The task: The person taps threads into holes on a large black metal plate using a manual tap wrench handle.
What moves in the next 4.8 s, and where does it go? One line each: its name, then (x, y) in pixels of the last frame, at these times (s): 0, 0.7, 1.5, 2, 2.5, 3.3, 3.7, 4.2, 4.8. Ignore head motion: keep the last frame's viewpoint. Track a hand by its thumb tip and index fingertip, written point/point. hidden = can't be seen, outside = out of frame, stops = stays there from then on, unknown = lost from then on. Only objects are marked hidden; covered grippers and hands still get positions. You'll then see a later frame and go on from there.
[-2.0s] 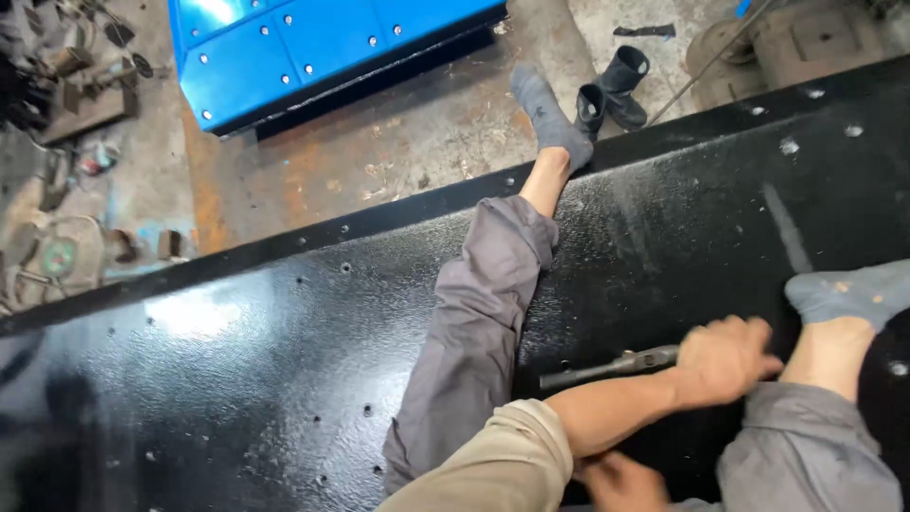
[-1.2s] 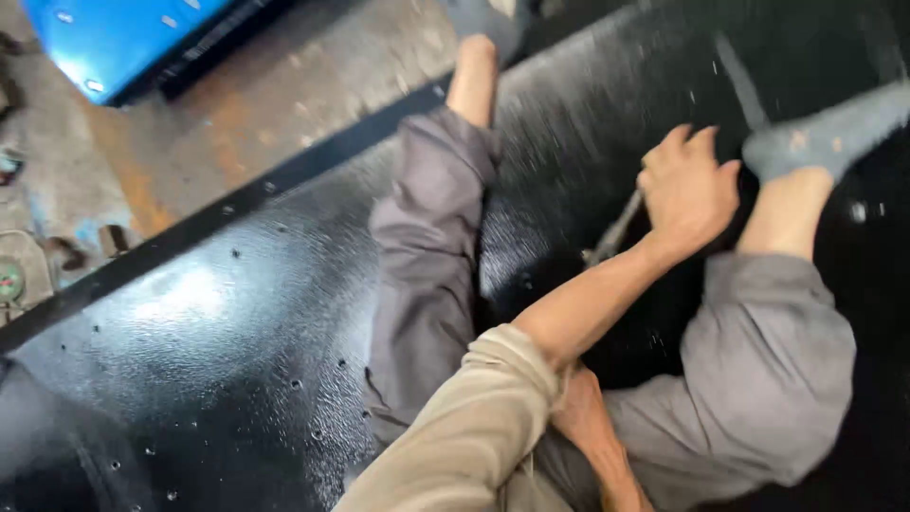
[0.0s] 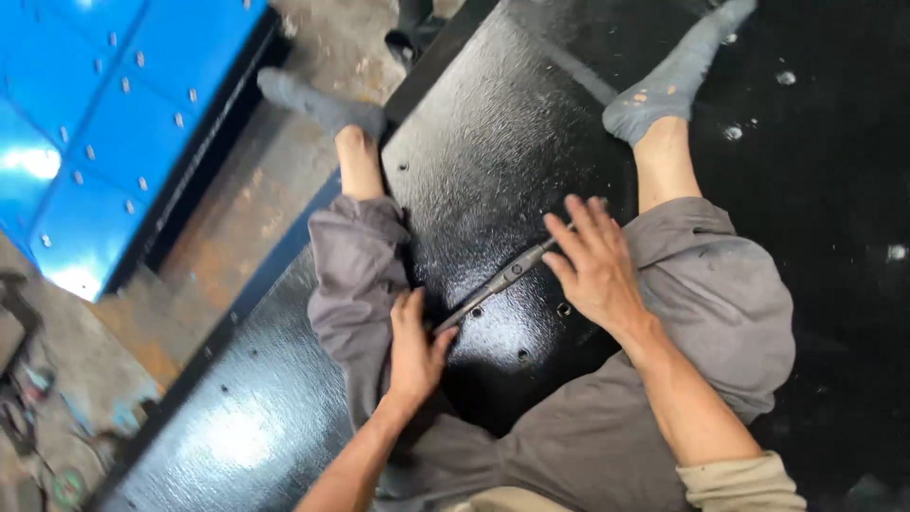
steel tap wrench: (515, 269) (505, 248) (510, 275) (505, 289) (485, 328) (547, 308) (521, 325) (510, 318) (510, 325)
left hand: (455, 328)/(450, 298) (557, 355)/(555, 345) (658, 277)/(636, 239) (447, 378)/(445, 370) (433, 401)/(451, 379) (581, 334)/(577, 322) (485, 381)/(474, 373) (506, 326)/(477, 324) (512, 348)/(490, 335)
right hand: (549, 255)/(552, 218) (536, 373)/(531, 352) (466, 432)/(472, 399) (471, 476)/(481, 458) (460, 473)/(470, 466) (469, 481)/(475, 458) (469, 474)/(475, 449) (479, 447)/(488, 422) (481, 449)/(489, 419)

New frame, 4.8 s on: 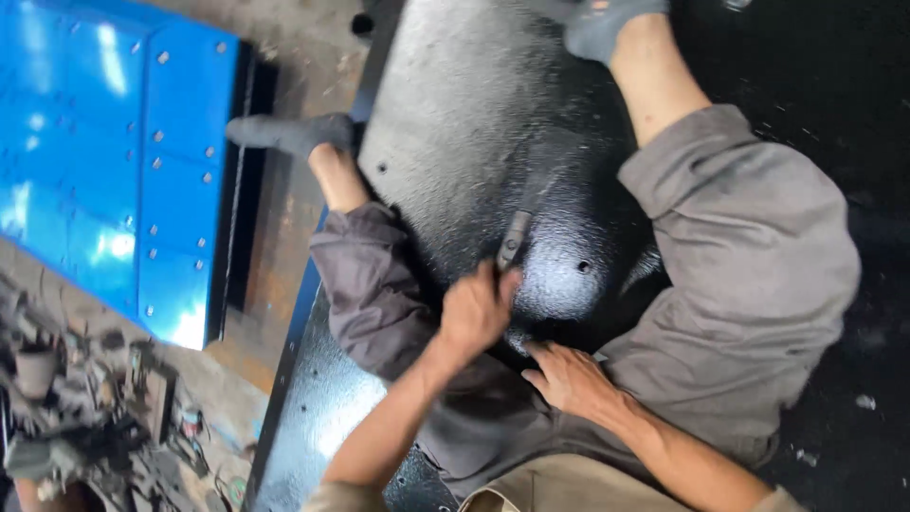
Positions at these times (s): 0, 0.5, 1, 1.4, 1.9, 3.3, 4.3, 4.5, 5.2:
steel tap wrench: (512, 243) (502, 254) (502, 190) (502, 215) (517, 209) (504, 187) (504, 210) (531, 202) (551, 223)
small threading tap bit: hidden hidden hidden hidden hidden (492, 207) (484, 210) (526, 217) (531, 221)
left hand: (519, 264)/(497, 261) (539, 297)/(530, 244) (516, 208)/(494, 155) (476, 217)/(475, 176) (555, 292)/(545, 273) (482, 244)/(463, 219) (556, 291)/(551, 280) (547, 285)/(540, 283) (537, 289)/(528, 297)
right hand: (528, 372)/(529, 343) (518, 373)/(526, 330) (542, 304)/(537, 290) (607, 278)/(583, 262) (519, 225)/(515, 188) (516, 206)/(499, 207) (513, 213)/(498, 207) (531, 213)/(532, 201) (550, 227)/(552, 219)

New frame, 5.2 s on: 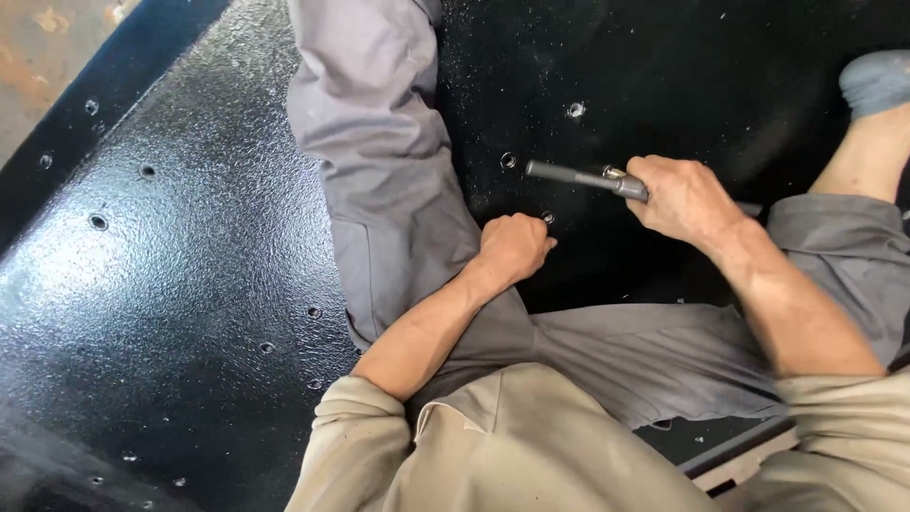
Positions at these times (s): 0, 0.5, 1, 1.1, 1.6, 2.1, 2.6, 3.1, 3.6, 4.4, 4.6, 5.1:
steel tap wrench: (636, 188) (633, 150) (642, 130) (641, 127) (622, 145) (649, 139) (670, 190) (664, 197) (636, 182) (630, 198) (628, 200) (637, 200)
small threading tap bit: (613, 172) (607, 145) (604, 136) (603, 136) (597, 154) (604, 148) (646, 174) hidden hidden hidden (643, 189) hidden
left hand: (554, 243)/(535, 244) (614, 261)/(599, 244) (633, 244)/(625, 254) (638, 242)/(631, 253) (679, 238)/(676, 241) (599, 260)/(590, 266) (558, 142)/(547, 160) (765, 305)/(746, 285) (508, 186)/(496, 186) (544, 221)/(536, 198) (601, 118)/(600, 117) (555, 279)/(574, 258)
right hand: (631, 191)/(640, 184) (611, 156)/(631, 161) (611, 133)/(626, 134) (609, 134)/(624, 134) (604, 154)/(618, 150) (610, 146)/(625, 147) (723, 209)/(740, 205) (601, 422)/(579, 394) (735, 230)/(762, 207) (835, 283)/(839, 282) (817, 275)/(833, 269) (814, 277)/(825, 268)

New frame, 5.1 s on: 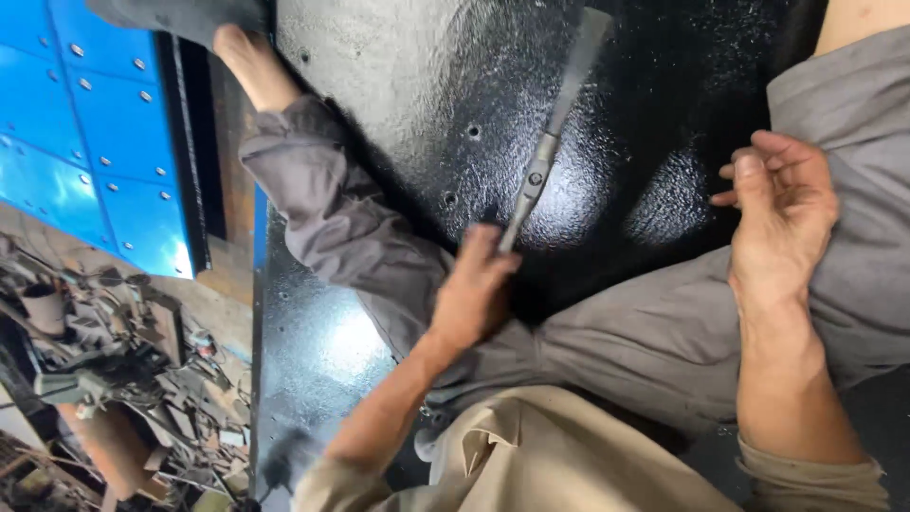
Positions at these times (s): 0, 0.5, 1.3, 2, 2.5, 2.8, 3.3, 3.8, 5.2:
steel tap wrench: (535, 179) (511, 198) (515, 205) (518, 209) (547, 207) (524, 194) (517, 208) (538, 190) (533, 200)
small threading tap bit: hidden hidden hidden (530, 193) (555, 187) hidden hidden hidden (548, 184)
left hand: (495, 287)/(505, 261) (645, 119)/(632, 117) (585, 98)/(569, 80) (413, 177)/(412, 158) (707, 169)/(672, 158) (533, 271)/(531, 282) (470, 77)/(476, 71) (626, 136)/(614, 114) (630, 253)/(613, 226)
right hand: (740, 160)/(753, 142) (715, 165)/(729, 149) (685, 170)/(701, 151) (715, 186)/(724, 167) (776, 169)/(799, 151) (751, 180)/(767, 164) (797, 171)/(800, 159) (808, 170)/(794, 157) (858, 189)/(794, 164)

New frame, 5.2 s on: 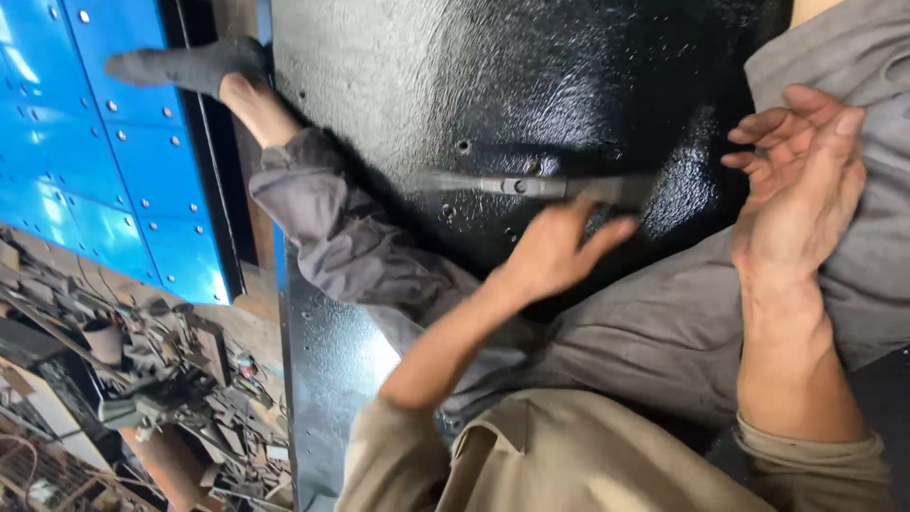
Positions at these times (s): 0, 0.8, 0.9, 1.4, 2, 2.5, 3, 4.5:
steel tap wrench: (519, 186) (537, 193) (528, 197) (576, 156) (493, 37) (484, 116) (509, 190) (508, 336)
small threading tap bit: (532, 169) hidden hidden hidden (515, 152) (470, 165) (487, 220) hidden
left hand: (618, 231)/(603, 206) (529, 193)/(514, 190) (539, 230)/(534, 249) (570, 219)/(572, 184) (518, 171)/(499, 167) (462, 186)/(470, 184) (482, 236)/(476, 226) (501, 323)/(533, 322)
right hand: (851, 142)/(785, 124) (834, 133)/(770, 124) (823, 129)/(765, 120) (750, 152)/(728, 138) (504, 73)/(491, 35) (490, 134)/(493, 111) (519, 210)/(510, 183) (456, 237)/(437, 218)

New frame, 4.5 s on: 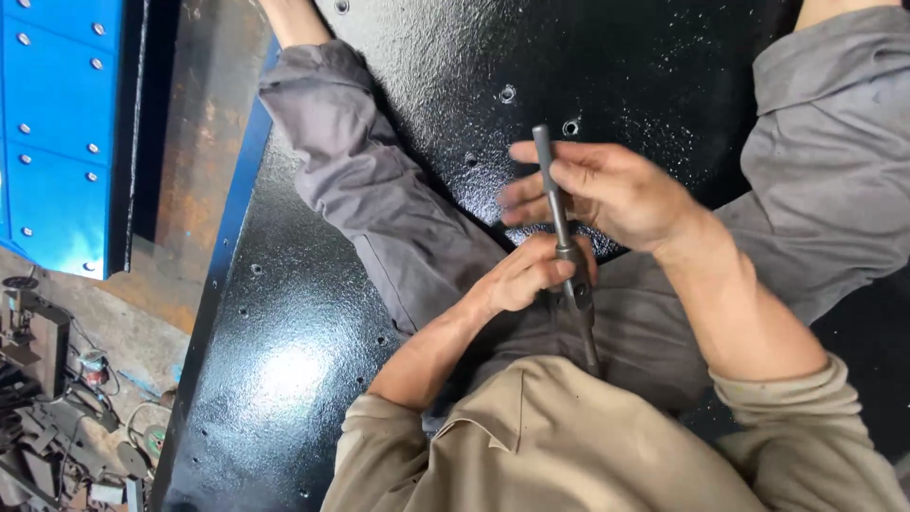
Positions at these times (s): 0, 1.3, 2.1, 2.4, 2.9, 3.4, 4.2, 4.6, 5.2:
steel tap wrench: (574, 282) (605, 263) (583, 57) (484, 88) (451, 98) (439, 123) (464, 104) (477, 143) (493, 150)
small threading tap bit: hidden (580, 276) (548, 91) (470, 114) (432, 115) (442, 123) (456, 135) (463, 146) hidden
left hand: (567, 269)/(584, 278) (571, 257)/(582, 228) (329, 323)/(346, 312) (340, 339)/(346, 315) (392, 330)/(381, 313) (426, 321)/(402, 304) (508, 198)/(494, 179) (522, 229)/(537, 224) (401, 61)/(403, 77)
right hand: (560, 168)/(522, 155) (598, 261)/(593, 248) (561, 83)/(573, 76) (475, 108)/(491, 102) (444, 117)/(457, 105) (448, 131)/(446, 124) (446, 121)/(465, 118) (483, 120)/(447, 115) (483, 172)/(501, 153)

